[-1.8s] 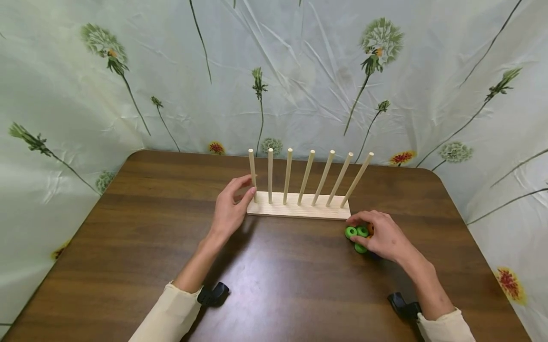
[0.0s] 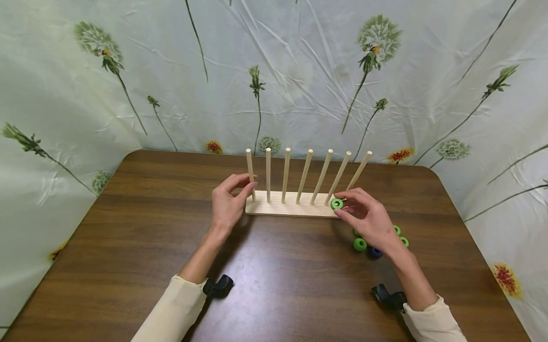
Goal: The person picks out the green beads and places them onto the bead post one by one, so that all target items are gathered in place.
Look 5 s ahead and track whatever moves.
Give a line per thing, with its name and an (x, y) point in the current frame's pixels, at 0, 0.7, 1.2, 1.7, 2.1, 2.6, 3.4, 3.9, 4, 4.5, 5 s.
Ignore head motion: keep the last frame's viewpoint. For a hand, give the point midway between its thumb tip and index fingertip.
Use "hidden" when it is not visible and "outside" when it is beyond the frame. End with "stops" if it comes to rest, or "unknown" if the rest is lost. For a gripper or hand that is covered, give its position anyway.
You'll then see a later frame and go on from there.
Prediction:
green wooden bead: (337, 204) (331, 199) (326, 194) (323, 190) (317, 185) (312, 182) (304, 175) (301, 169) (301, 167) (296, 161) (292, 153)
right hand: (334, 206) (330, 201) (326, 197) (322, 192) (317, 187) (312, 184) (303, 177) (301, 171) (300, 170) (295, 164) (291, 157)

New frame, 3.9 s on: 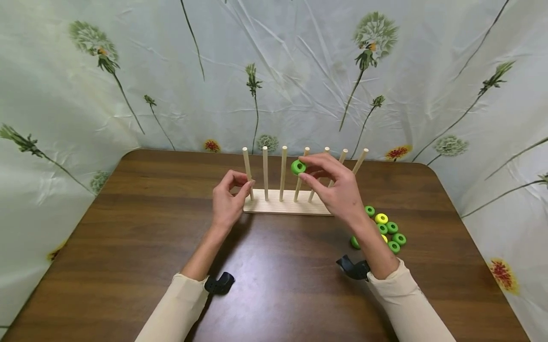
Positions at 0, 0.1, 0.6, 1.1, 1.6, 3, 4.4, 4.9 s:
green wooden bead: (298, 167) (297, 165) (292, 159) (289, 152) (286, 147) (281, 199) stops
right hand: (298, 169) (297, 168) (292, 163) (287, 156) (286, 151) (293, 155) (313, 185) (322, 193)

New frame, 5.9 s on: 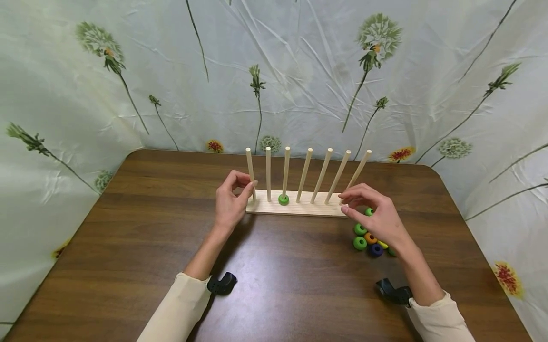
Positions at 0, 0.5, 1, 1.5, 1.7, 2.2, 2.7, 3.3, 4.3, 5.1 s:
green wooden bead: (360, 229) (360, 229) (360, 229) (360, 229) (360, 229) (360, 229) (360, 229) (357, 226) (352, 206) (347, 200)
right hand: (339, 205) (343, 212) (346, 216) (349, 220) (351, 222) (355, 225) (356, 228) (352, 224) (351, 202) (344, 201)

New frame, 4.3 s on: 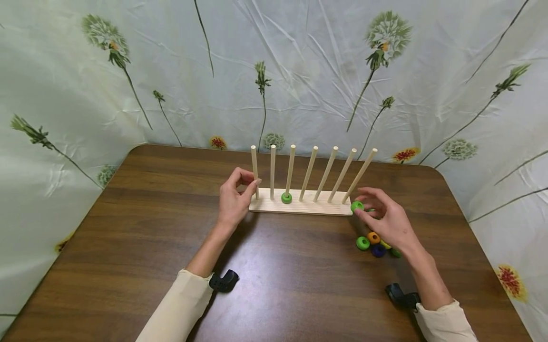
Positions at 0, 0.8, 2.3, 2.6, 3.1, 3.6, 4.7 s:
green wooden bead: (357, 206) (352, 200) (337, 189) (334, 186) (326, 184) (317, 180) (305, 170)
right hand: (355, 202) (348, 200) (335, 192) (332, 188) (325, 187) (316, 183) (303, 174)

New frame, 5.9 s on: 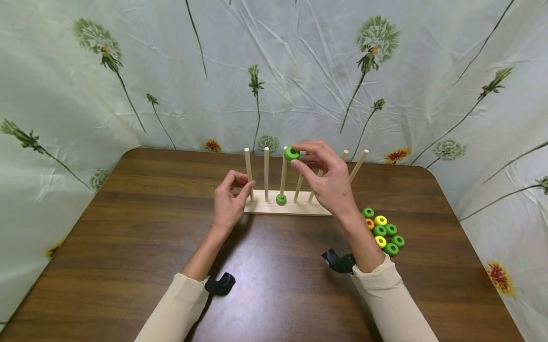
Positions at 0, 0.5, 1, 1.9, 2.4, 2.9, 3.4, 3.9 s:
green wooden bead: (292, 153) (289, 147) (284, 168) (281, 195) stops
right hand: (291, 157) (288, 150) (286, 152) (300, 172) (310, 184) (319, 194) (328, 203) (334, 208)

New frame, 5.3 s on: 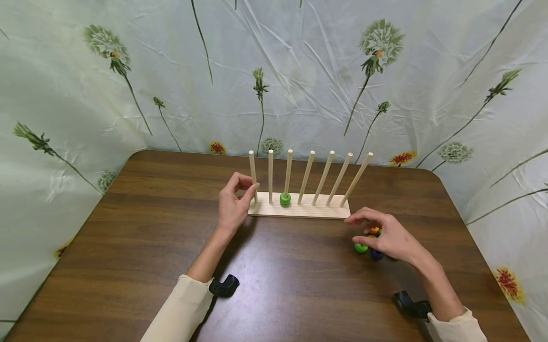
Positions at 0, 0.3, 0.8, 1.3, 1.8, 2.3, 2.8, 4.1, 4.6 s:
green wooden bead: (361, 247) (361, 247) (361, 247) (361, 247) (358, 242) (353, 227) (349, 216) (333, 194) (321, 183)
right hand: (349, 233) (352, 239) (357, 246) (357, 248) (354, 245) (349, 229) (347, 219) (332, 197) (321, 185)

